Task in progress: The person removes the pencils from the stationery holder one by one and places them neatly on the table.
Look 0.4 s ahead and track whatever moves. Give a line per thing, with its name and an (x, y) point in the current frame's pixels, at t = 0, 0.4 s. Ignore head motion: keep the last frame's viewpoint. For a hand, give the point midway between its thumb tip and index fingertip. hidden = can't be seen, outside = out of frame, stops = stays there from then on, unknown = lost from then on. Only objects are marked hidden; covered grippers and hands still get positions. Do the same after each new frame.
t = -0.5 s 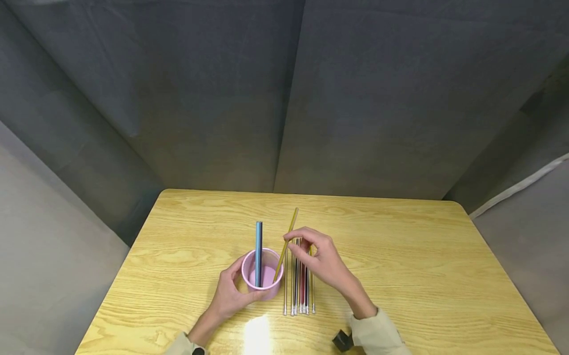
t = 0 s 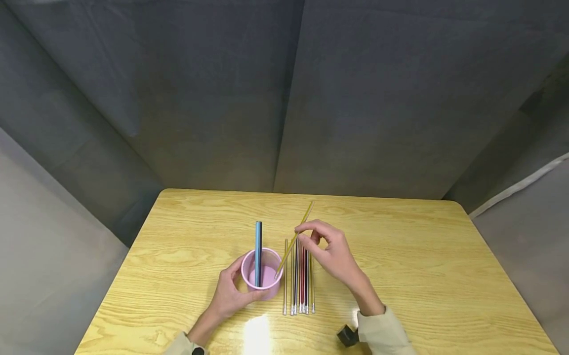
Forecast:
right hand: (306, 234) (316, 229)

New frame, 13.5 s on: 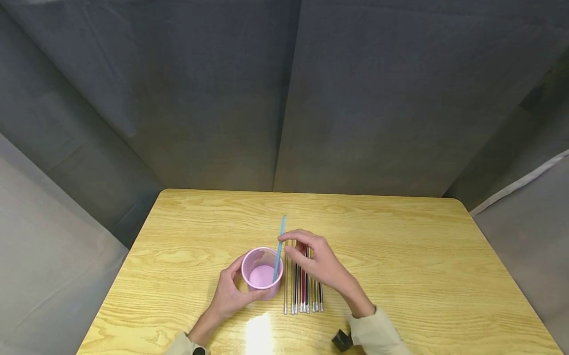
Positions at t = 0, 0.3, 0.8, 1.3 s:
light blue pencil: (279, 248) (284, 246) (292, 242) (299, 238)
right hand: (290, 243) (297, 238) (307, 233) (315, 228)

